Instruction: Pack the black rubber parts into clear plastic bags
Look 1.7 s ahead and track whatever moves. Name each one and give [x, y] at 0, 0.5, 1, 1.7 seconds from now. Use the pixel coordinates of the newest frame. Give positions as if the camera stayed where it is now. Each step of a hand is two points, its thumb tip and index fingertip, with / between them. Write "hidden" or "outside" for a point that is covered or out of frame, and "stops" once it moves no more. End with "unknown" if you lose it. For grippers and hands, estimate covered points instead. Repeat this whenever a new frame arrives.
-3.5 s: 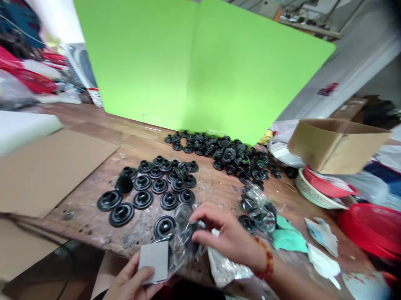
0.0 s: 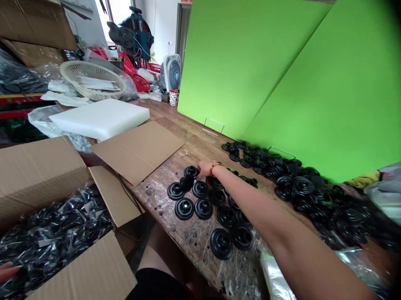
grey square pad: hidden [211, 167] [219, 199] [241, 280]
right hand: [197, 175]/[199, 172] [212, 168]/[211, 170] [296, 257]/[288, 255] [291, 256]/[285, 254]

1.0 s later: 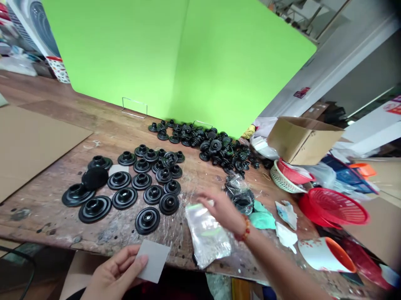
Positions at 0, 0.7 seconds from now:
grey square pad: [126, 183] [148, 247]
right hand: [198, 201]/[196, 202] [183, 204]/[183, 204]

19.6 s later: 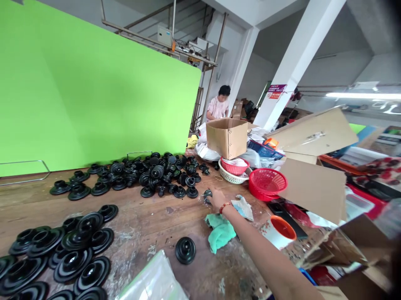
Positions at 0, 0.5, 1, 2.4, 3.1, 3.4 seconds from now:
stack of clear plastic bags: [154, 283] [154, 283] [154, 283] outside outside outside
right hand: [209, 195]/[207, 187] outside/[223, 287] [189, 294]/outside outside outside [173, 299]/outside

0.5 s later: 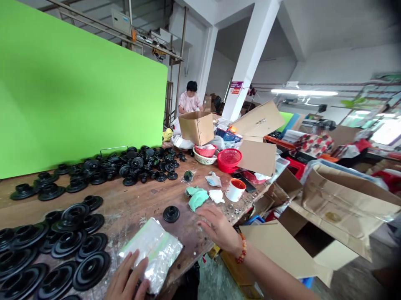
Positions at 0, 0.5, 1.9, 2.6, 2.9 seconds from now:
right hand: [201, 223]/[196, 217] [175, 231]/[173, 236] [161, 250]/[155, 247] [161, 245]/[156, 250] [164, 229]/[162, 235]

